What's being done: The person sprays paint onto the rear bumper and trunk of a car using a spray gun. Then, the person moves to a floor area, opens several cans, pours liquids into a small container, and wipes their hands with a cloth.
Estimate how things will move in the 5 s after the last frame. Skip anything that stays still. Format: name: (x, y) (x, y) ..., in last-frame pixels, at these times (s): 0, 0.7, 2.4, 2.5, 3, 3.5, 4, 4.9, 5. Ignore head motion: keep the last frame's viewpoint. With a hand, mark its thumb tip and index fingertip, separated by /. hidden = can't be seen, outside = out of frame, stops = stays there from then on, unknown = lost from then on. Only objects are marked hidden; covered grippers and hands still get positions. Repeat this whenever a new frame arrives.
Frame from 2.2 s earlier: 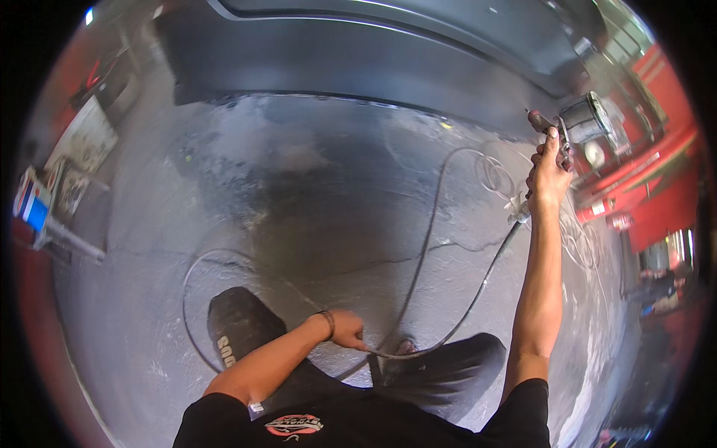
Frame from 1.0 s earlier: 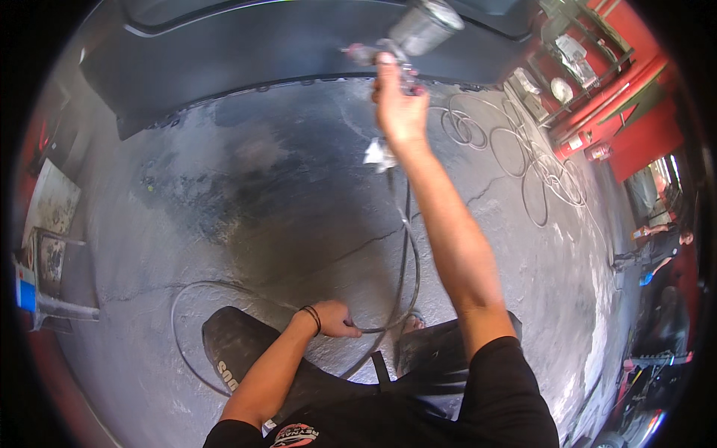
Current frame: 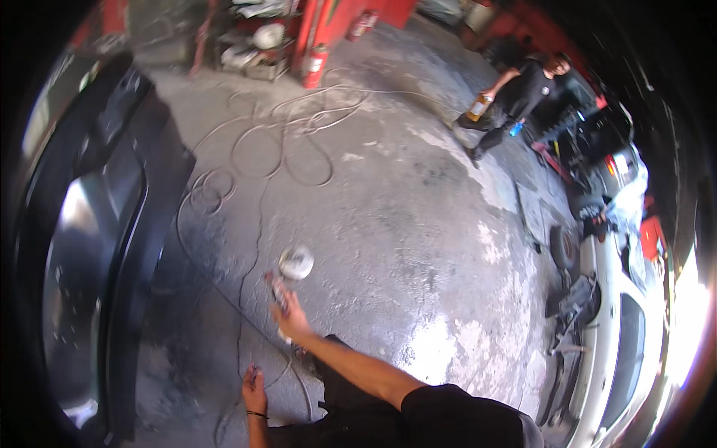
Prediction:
metal spray gun with paint cup: (287, 278) (271, 342) (467, 214) (478, 190) (462, 144) (446, 108) (409, 110) (341, 112) (326, 102)
long air hose: (300, 386) (283, 252) (409, 254) (420, 252) (489, 164) (402, 141) (431, 120) (281, 139) (261, 132)
round paint cup lid: (296, 263) (272, 346) (465, 211) (478, 188) (462, 143) (446, 108) (406, 110) (342, 113) (326, 103)
left hand: (260, 374)/(250, 364) (278, 337)/(280, 330) (458, 210)/(456, 214) (465, 182)/(464, 184) (477, 120)/(472, 120) (445, 111)/(442, 112) (401, 107)/(402, 116) (323, 113)/(323, 122) (311, 103)/(313, 113)
right hand: (274, 307)/(281, 284) (459, 377)/(460, 371) (398, 87)/(392, 88) (368, 63)/(364, 62) (387, 73)/(387, 75) (346, 79)/(344, 82) (335, 82)/(330, 84) (274, 52)/(269, 54) (268, 50)/(265, 52)

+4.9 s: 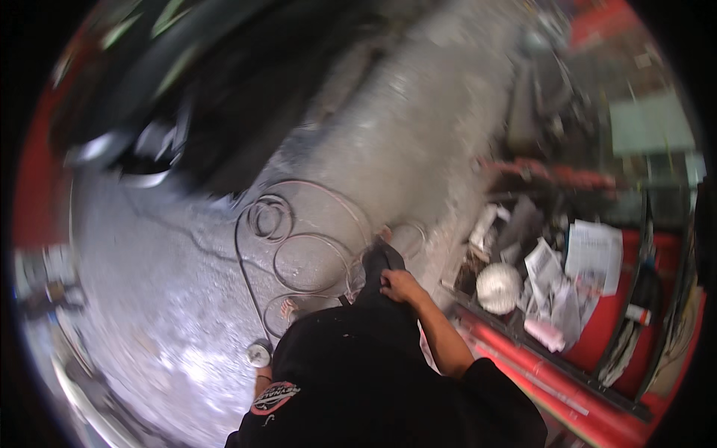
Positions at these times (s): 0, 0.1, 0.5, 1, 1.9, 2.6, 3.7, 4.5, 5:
metal spray gun with paint cup: (260, 354) (261, 345) (298, 229) (369, 109) (449, 18) outside outside outside outside
long air hose: (247, 280) (247, 260) (267, 214) hidden hidden hidden hidden outside outside
round paint cup lid: (258, 355) (262, 344) (304, 222) (378, 97) (456, 12) outside outside outside (529, 0)
left hand: (265, 335)/(263, 331) (264, 327)/(262, 325) (310, 234)/(303, 234) (376, 109)/(366, 111) (453, 20)/(450, 23) outside outside outside outside
right hand: (381, 290)/(384, 280) (395, 279)/(397, 273) (423, 234)/(419, 234) (493, 192)/(486, 198) (534, 34)/(532, 37) (526, 29)/(523, 32) outside/(530, 1) outside (526, 5)/(530, 5)

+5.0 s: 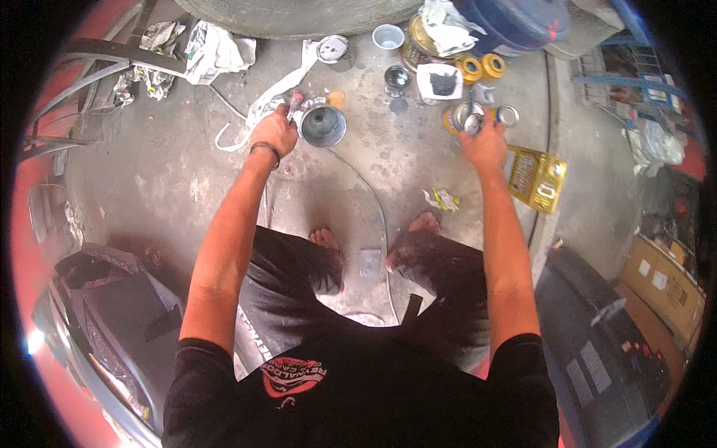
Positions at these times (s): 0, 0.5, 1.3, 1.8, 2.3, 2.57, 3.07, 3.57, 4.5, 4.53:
metal spray gun with paint cup: (313, 122) (360, 96) (327, 125) (347, 103) (400, 113) (404, 114) (397, 105) (370, 100) stops
long air hose: (375, 202) (365, 183) (346, 182) (355, 185) (361, 194) (358, 194) (363, 195) (366, 191) (373, 195) (372, 194)
round paint cup lid: (474, 123) (402, 173) (412, 185) stops
open black paint can: (397, 80) (397, 80) (406, 79) (396, 108) (437, 128) (434, 125) (422, 116) (415, 145) stops
flat metal mixing stick: (472, 99) (472, 99) (472, 99) (472, 99) (472, 99) (472, 99) (472, 99) (472, 99) (499, 124) (505, 125)
left hand: (291, 125)/(285, 110) (344, 111)/(332, 114) (295, 130)/(283, 126) (319, 114)/(316, 115) (370, 117)/(367, 112) (375, 116)/(372, 111) (366, 111)/(363, 108) (351, 109)/(337, 102) (354, 113)/(337, 116) (353, 112)/(336, 116)
right hand: (463, 137)/(485, 112) (404, 168)/(411, 164) (384, 90)/(409, 81) (389, 129)/(410, 100) (449, 153)/(454, 116) (455, 150)/(452, 109) (440, 139)/(443, 99) (402, 150)/(421, 141) (497, 150)/(493, 147) (502, 152)/(498, 149)

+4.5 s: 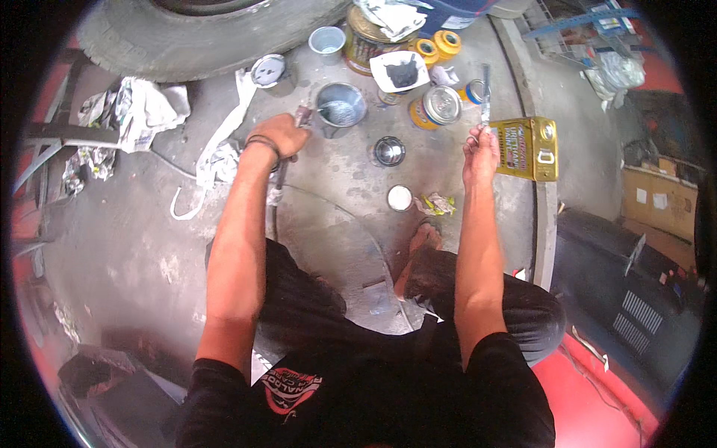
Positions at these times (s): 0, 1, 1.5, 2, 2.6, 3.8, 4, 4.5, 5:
metal spray gun with paint cup: (326, 111) (315, 106) (269, 129) (254, 133) (304, 98) (321, 100) (304, 102) (327, 97) (330, 78)
long air hose: (361, 222) (355, 218) (327, 206) (341, 209) (349, 212) (366, 209) (356, 207) (356, 211) (345, 223)
flat metal mixing stick: (486, 97) (544, 151) stops
stained white paper paint strainer: (399, 72) (412, 66) (327, 45) (319, 32) stops
larger yellow and blue can: (435, 109) (435, 109) (435, 109) (435, 109) (435, 109) (439, 110) (434, 110) (447, 111) (442, 84)
larger round metal can lid: (441, 105) (441, 105) (441, 105) (441, 105) (436, 105) (454, 155) stops
left hand: (311, 131)/(292, 142) (301, 131)/(281, 141) (252, 154)/(238, 163) (248, 156)/(238, 170) (294, 118)/(272, 125) (314, 118)/(294, 128) (298, 121)/(277, 131) (314, 118)/(296, 130) (303, 108)/(290, 123)
right hand: (487, 130)/(482, 128) (427, 78)/(436, 77) (351, 53)/(343, 59) (428, 95)/(452, 89) (426, 117)/(454, 86) (414, 121)/(457, 106) (413, 117)/(454, 105) (426, 124)/(469, 99) (432, 104)/(465, 66)

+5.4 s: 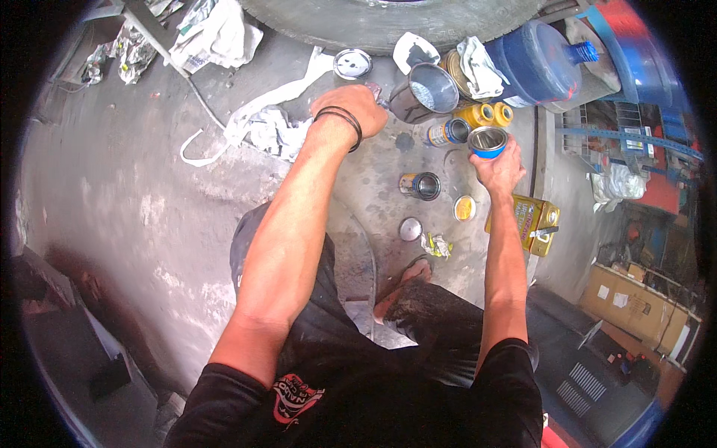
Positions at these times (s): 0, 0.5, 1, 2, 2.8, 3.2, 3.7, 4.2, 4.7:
metal spray gun with paint cup: (412, 96) (415, 99) (413, 102) (416, 103) (394, 100) (395, 98) (385, 91) (381, 95) (401, 102)
long air hose: (364, 233) (361, 236) (362, 235) (370, 233) (387, 233) (384, 233) (384, 230) (383, 224) (391, 236)
larger yellow and blue can: (489, 145) (485, 141) (487, 142) (485, 140) (469, 167) stops
larger round metal can lid: (465, 208) (465, 208) (465, 208) (465, 208) (462, 205) (502, 206) (481, 166) stops
small round metal can lid: (510, 164) (510, 164) (510, 164) (510, 164) (510, 164) (510, 164) (510, 164) (506, 161) (484, 169)
left hand: (372, 112)/(363, 108) (374, 116)/(366, 111) (372, 116)/(366, 109) (375, 119)/(363, 115) (375, 115)/(350, 125) (378, 115)/(351, 128) (367, 110)/(341, 122) (364, 112)/(338, 127) (384, 116)/(357, 128)

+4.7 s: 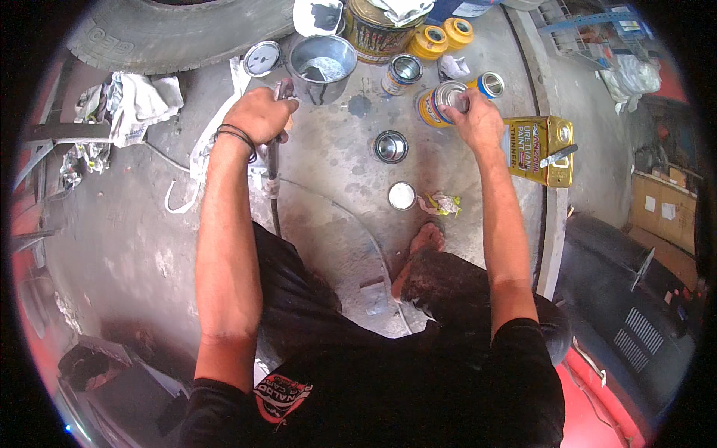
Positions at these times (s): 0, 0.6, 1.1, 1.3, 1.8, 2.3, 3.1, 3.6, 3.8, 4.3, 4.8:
metal spray gun with paint cup: (310, 74) (297, 87) (320, 66) (321, 61) (307, 60) (303, 62) (326, 65) (341, 74) (327, 77) (314, 74) (353, 76)
long air hose: (358, 222) (355, 212) (346, 223) (339, 228) (326, 230) (318, 233) (333, 224) (357, 225) (353, 221) (356, 216) (358, 225)
small yellow and blue can: (485, 86) (489, 89) (478, 70) (457, 67) (435, 61) (431, 63) (429, 61) (493, 54) (503, 84) (490, 90) (490, 90)
left hand: (296, 100)/(279, 124) (290, 111)/(272, 129) (292, 101)/(284, 122) (288, 97)/(282, 117) (273, 97)/(267, 118) (267, 102)/(269, 124) (287, 102)/(284, 106) (316, 100)/(298, 118) (312, 104)/(294, 126) (294, 104)/(279, 125) (317, 105)/(307, 113)
right hand: (451, 103)/(471, 92) (473, 93)/(504, 86) (473, 85)/(493, 54) (459, 84)/(468, 47) (447, 81)/(443, 43) (447, 82)/(437, 43) (443, 80)/(435, 42) (482, 60)/(513, 51) (497, 80)/(528, 87) (488, 117)/(500, 120) (448, 109)/(474, 94)

